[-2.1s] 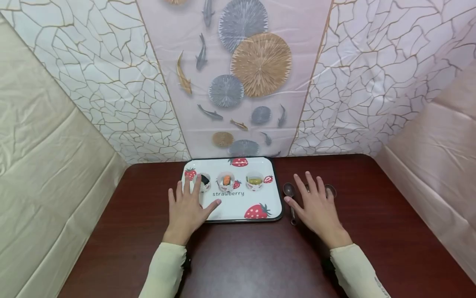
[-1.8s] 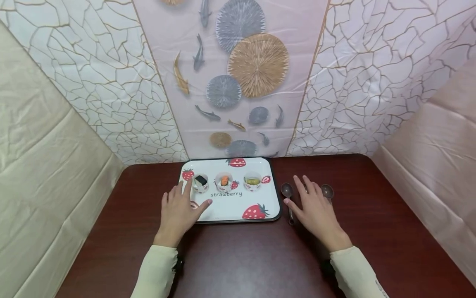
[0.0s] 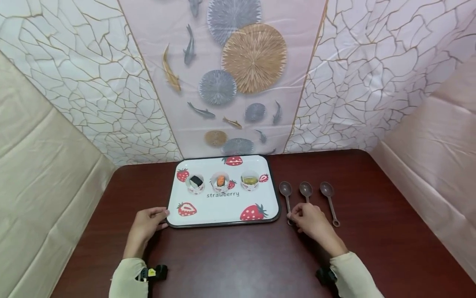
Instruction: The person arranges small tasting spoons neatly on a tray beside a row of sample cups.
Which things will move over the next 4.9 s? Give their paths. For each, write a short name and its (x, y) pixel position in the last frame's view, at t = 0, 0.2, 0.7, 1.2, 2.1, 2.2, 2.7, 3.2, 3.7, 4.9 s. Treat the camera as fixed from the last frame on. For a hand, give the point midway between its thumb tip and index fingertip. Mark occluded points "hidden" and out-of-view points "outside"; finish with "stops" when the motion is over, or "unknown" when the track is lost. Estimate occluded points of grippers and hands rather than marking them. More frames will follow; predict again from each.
brown plastic spoon: (288, 203) (287, 203) (284, 201) (284, 200) (286, 199) (286, 199) (287, 195) (282, 189) (272, 186) (237, 182)
right hand: (293, 216) (293, 217) (294, 222) (293, 218) (290, 213) (290, 213) (289, 210) (286, 205) (277, 203) (243, 202)

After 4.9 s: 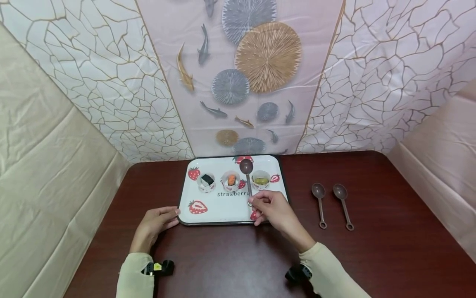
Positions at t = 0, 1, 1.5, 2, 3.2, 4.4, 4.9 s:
brown plastic spoon: (248, 182) (228, 176) (221, 175) (219, 179) (219, 184) stops
right hand: (254, 202) (234, 193) (226, 192) (225, 193) (225, 198) (250, 198) (293, 198)

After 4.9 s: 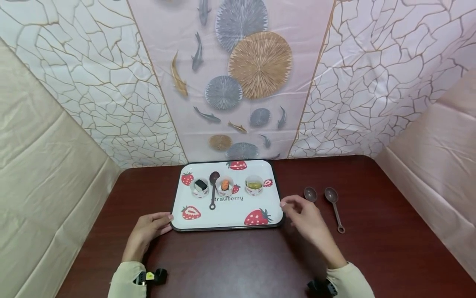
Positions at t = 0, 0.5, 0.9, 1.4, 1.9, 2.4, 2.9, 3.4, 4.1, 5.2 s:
brown plastic spoon: (312, 199) (312, 199) (312, 199) (311, 207) (310, 206) (310, 208) (312, 202) (308, 192) (287, 181) (250, 176)
right hand: (286, 202) (316, 210) (321, 217) (318, 221) (317, 225) (317, 224) (314, 213) (310, 206) (290, 200) (260, 191)

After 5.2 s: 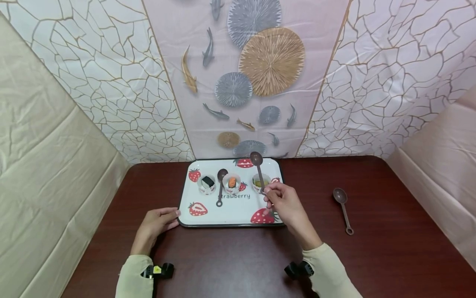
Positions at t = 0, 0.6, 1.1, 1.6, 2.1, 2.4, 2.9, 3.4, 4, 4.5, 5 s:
brown plastic spoon: (260, 175) (254, 175) (250, 180) (245, 182) (247, 185) stops
right hand: (268, 189) (258, 192) (256, 198) (252, 198) (253, 199) (252, 199) (252, 200) (252, 201) (252, 202) (255, 202) (273, 199)

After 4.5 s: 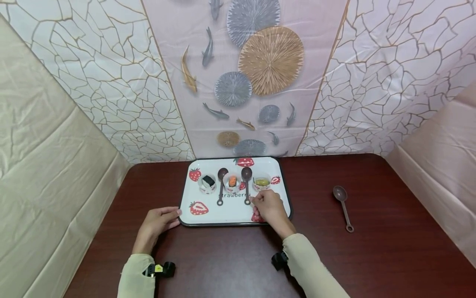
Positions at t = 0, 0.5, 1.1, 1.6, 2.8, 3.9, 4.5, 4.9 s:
brown plastic spoon: (344, 207) (344, 207) (344, 207) (344, 207) (343, 205) (344, 206) (342, 199) (337, 194)
right hand: (256, 201) (274, 197) (322, 200) (352, 206) (351, 227) (347, 220) (339, 212) (333, 210)

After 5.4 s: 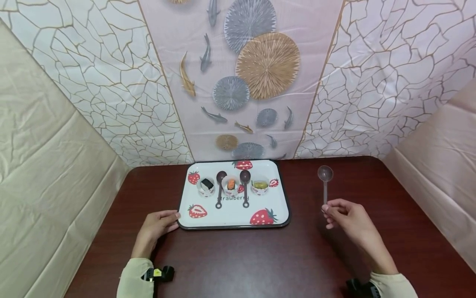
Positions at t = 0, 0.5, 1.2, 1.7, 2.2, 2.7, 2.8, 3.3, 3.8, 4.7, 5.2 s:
brown plastic spoon: (325, 190) (318, 187) (304, 180) (294, 178) (285, 180) (276, 184) (275, 184) stops
right hand: (326, 207) (319, 201) (305, 196) (298, 193) (290, 195) (282, 198) (281, 198) stops

